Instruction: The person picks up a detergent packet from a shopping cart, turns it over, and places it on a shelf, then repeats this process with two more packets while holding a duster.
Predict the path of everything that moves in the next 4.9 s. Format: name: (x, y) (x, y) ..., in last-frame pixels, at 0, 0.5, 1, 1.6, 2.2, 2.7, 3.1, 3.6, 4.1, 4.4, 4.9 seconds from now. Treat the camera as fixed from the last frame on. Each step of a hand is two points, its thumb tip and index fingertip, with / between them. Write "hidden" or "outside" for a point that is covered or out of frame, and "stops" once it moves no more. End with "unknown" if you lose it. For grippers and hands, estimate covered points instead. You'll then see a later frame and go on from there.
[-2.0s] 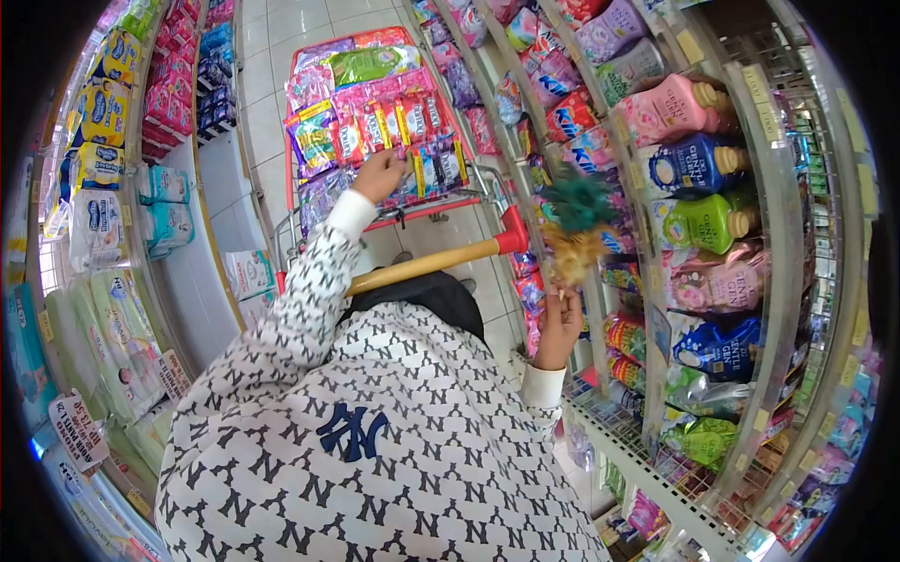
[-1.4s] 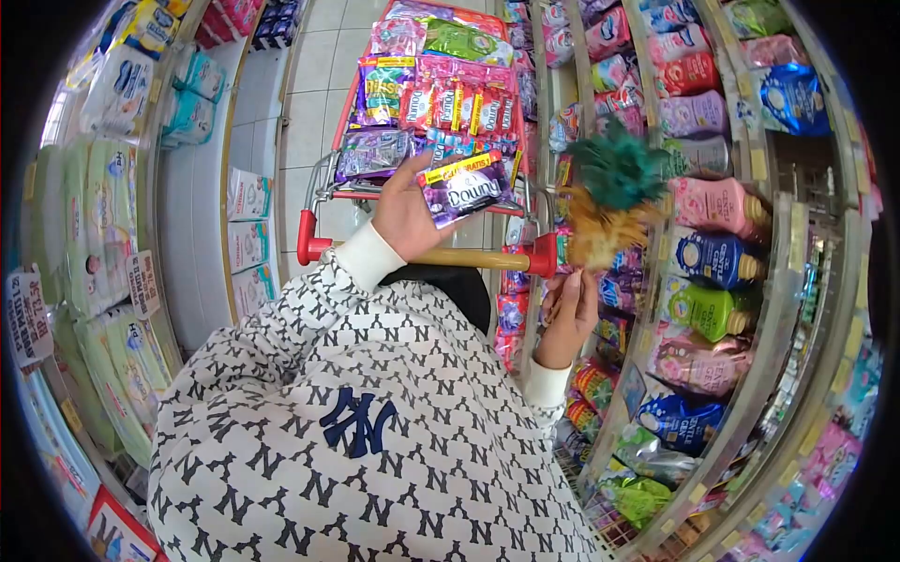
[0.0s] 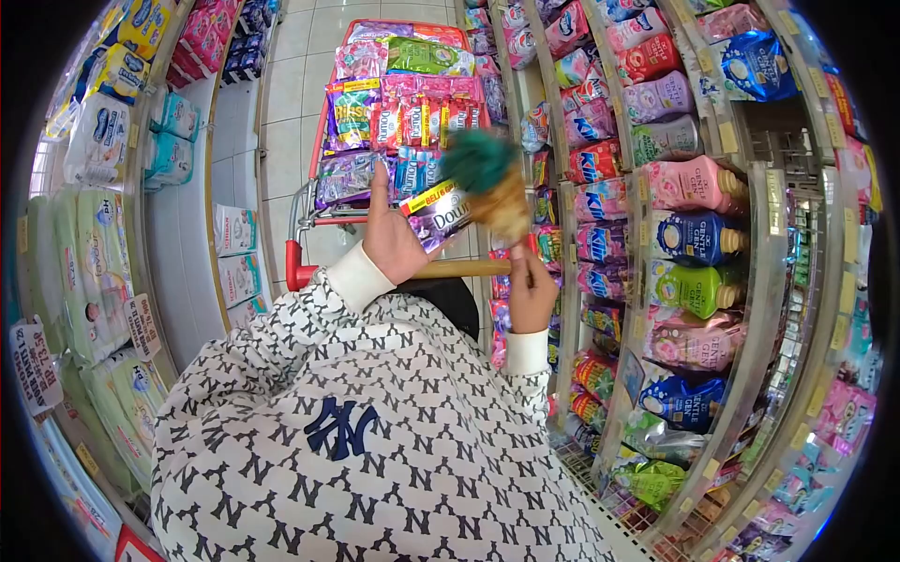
green and brown feather duster: (491, 188) (538, 148) (403, 219) (455, 231) (523, 190) (522, 162) (427, 180) (492, 188) (505, 173) (447, 185) (520, 160)
purple Downy packet: (437, 215) (477, 221) (451, 187) (445, 199) (439, 212) (449, 235) (433, 226) (412, 214) (421, 225) (443, 263) (467, 227)
left hand: (380, 161)/(448, 167) (427, 192)/(459, 207) (429, 237)/(448, 208) (391, 169)/(464, 182) (385, 171)/(454, 177) (394, 177)/(461, 194) (431, 199)/(465, 212) (370, 170)/(435, 174) (411, 192)/(439, 185) (443, 211)/(457, 201) (425, 193)/(469, 200)
right hand: (518, 252)/(515, 250) (500, 232)/(503, 231) (464, 284)/(463, 275) (511, 275)/(514, 268) (534, 265)/(530, 262) (494, 247)/(495, 239) (469, 251)/(475, 244) (520, 253)/(517, 252) (493, 255)/(496, 248) (454, 262)/(467, 244) (508, 245)/(510, 235)

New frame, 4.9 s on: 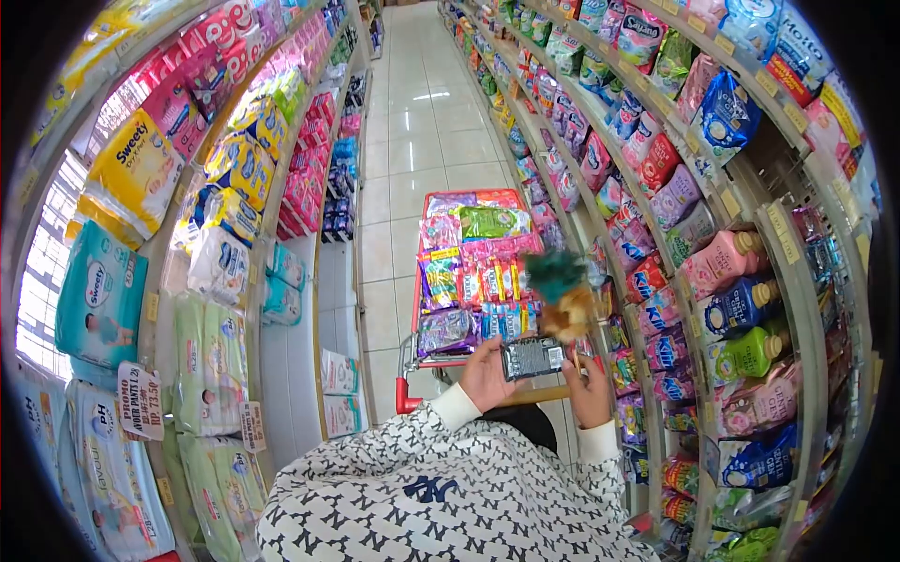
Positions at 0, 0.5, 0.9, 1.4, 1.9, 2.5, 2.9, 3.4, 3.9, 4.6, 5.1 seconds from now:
green and brown feather duster: (562, 298) (586, 301) (586, 296) (540, 274) (476, 333) (551, 275) (549, 242) (547, 306) stops
purple Downy packet: (533, 358) (508, 337) (516, 341) (537, 348) (509, 343) (472, 337) (469, 326) (570, 360) (654, 380) (760, 454) (818, 486)
left hand: (497, 335)/(532, 336) (448, 318)/(498, 318) (469, 322)/(506, 324) (498, 335)/(520, 340) (460, 318)/(489, 308) (452, 320)/(478, 305) (453, 336)/(455, 300) (542, 342)/(555, 316) (621, 371)/(636, 355) (737, 428)/(762, 383) (811, 463)/(826, 447)
right hand: (566, 366)/(568, 358) (602, 363)/(603, 356) (574, 359)/(574, 361) (550, 348)/(554, 346) (531, 367)/(533, 366) (574, 334)/(575, 327) (555, 319)/(559, 298) (551, 373)/(554, 357) (640, 398)/(658, 388) (764, 460)/(772, 448) (795, 508)/(804, 500)

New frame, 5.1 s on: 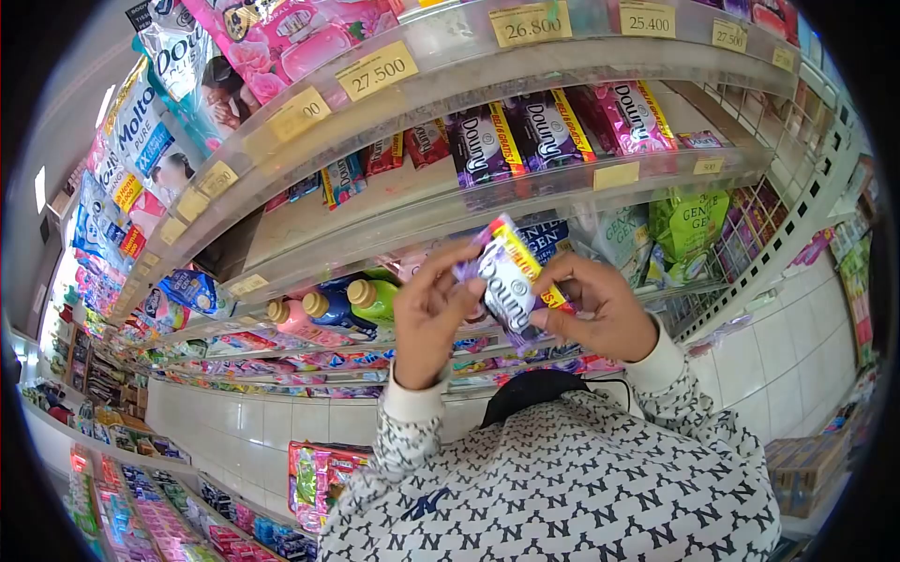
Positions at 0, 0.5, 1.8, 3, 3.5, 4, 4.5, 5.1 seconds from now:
green and brown feather duster: (345, 497) (345, 497) (345, 497) (345, 497) (345, 497) (335, 502) (338, 367) (455, 383)
purple Downy packet: (512, 280) (547, 125) (540, 124) (550, 154) stops
left hand: (480, 289)/(469, 246) (493, 200)/(494, 170) (521, 192)/(514, 155) (447, 488)/(426, 340) (417, 537)/(380, 455) (411, 511)/(399, 493) (365, 469)/(360, 467) (377, 457)/(377, 461)
right hand: (539, 319)/(537, 291) (565, 129)/(556, 106) (565, 141)/(557, 114) (516, 472)/(514, 393) (407, 529)/(372, 506) (363, 496)/(361, 486) (392, 399)/(396, 399) (495, 427)/(493, 425)

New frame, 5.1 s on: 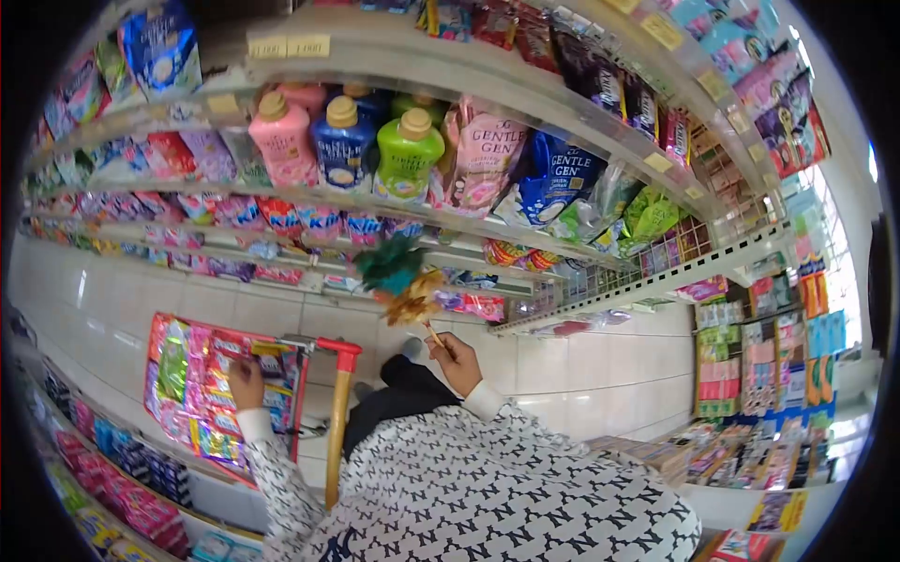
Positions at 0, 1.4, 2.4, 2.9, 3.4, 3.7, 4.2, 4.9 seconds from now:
green and brown feather duster: (402, 282) (263, 437) (253, 368) (220, 376) (227, 465) (228, 404) (243, 436) (218, 410)
purple Downy packet: (273, 365) hidden (271, 429) (280, 446) (282, 440) (249, 467) (271, 452) (301, 416)
left hand: (254, 363)/(252, 367) (234, 452)/(244, 406) (233, 463)/(239, 417) (273, 425)/(278, 401) (240, 456)/(238, 410) (224, 464)/(214, 429) (251, 453)/(245, 431) (266, 432)/(279, 403)
right hand: (433, 347)/(429, 345) (328, 411)/(323, 404) (315, 373)/(328, 373) (302, 411)/(301, 403) (306, 452)/(308, 445) (322, 402)/(321, 408) (326, 405)/(325, 402) (309, 412)/(304, 404)

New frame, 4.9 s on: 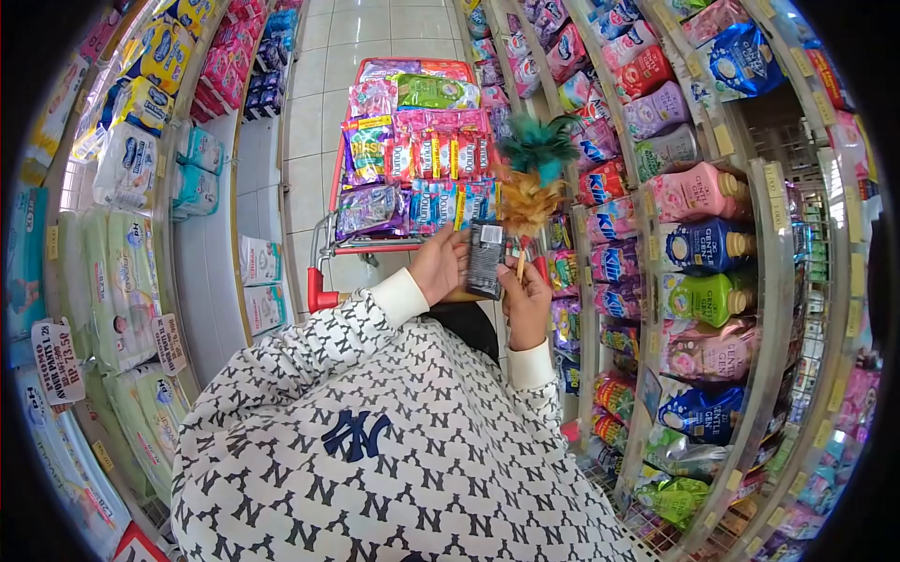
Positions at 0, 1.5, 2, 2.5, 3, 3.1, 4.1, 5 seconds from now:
green and brown feather duster: (533, 177) (537, 207) (487, 253) (523, 183) (442, 245) (473, 235) (627, 269) (627, 269)
purple Downy packet: (485, 259) (456, 244) (443, 266) (457, 261) (428, 205) (440, 209) (638, 288) (776, 383)
left hand: (451, 219)/(484, 230) (425, 200)/(470, 216) (403, 195)/(470, 222) (461, 242)/(469, 231) (415, 207)/(454, 200) (407, 206)/(444, 197) (657, 323)/(704, 306) (786, 429)/(803, 419)
right hand: (502, 269)/(502, 261) (552, 288)/(546, 284) (534, 310)/(529, 306) (492, 273)/(485, 274) (469, 296)/(469, 301) (492, 283)/(488, 288) (656, 346)/(683, 330) (695, 444)/(706, 436)

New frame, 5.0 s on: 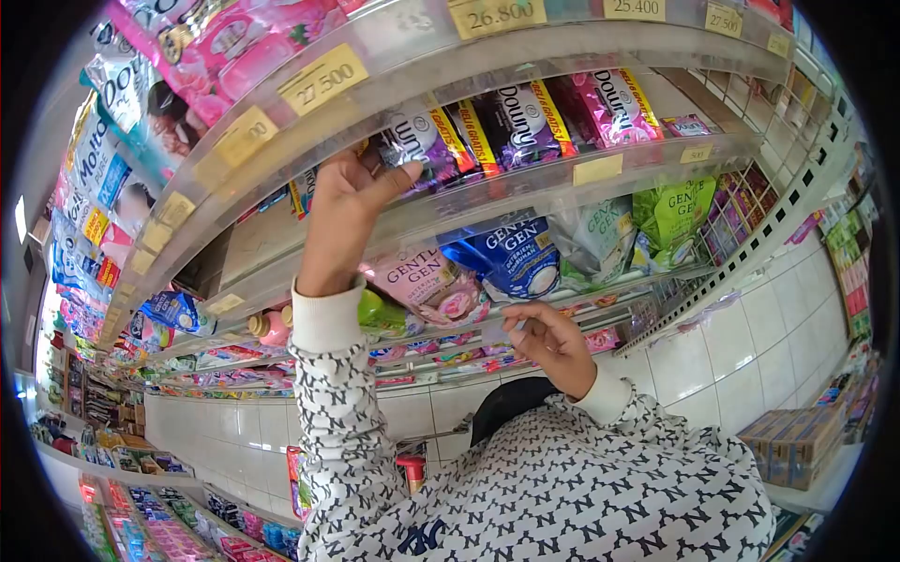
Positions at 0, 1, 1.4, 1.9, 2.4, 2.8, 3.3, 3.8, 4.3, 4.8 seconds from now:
green and brown feather duster: (310, 523) (310, 523) (310, 523) (310, 523) (310, 523) (310, 523) (310, 523) (310, 523) (347, 517) (324, 451)
purple Downy packet: (426, 146) (449, 145) (449, 145) (450, 142) (450, 142) (448, 141) (448, 140) (448, 140) hidden hidden
left hand: (419, 169)/(398, 111) (466, 177)/(481, 124) (461, 173)/(474, 125) (462, 165)/(466, 120) (466, 168)/(471, 129) (468, 170)/(471, 131) (465, 220)/(457, 165) (404, 522)/(380, 468) (355, 546)/(364, 543) (366, 510)/(358, 506)
right hand: (514, 339)/(505, 310) (542, 127)/(523, 98) (527, 134)/(510, 109) (540, 144)/(525, 117) (535, 141)/(523, 119) (536, 143)/(523, 119) (543, 244)/(523, 205) (295, 492)/(292, 471) (384, 517)/(390, 511) (379, 453)/(387, 450)

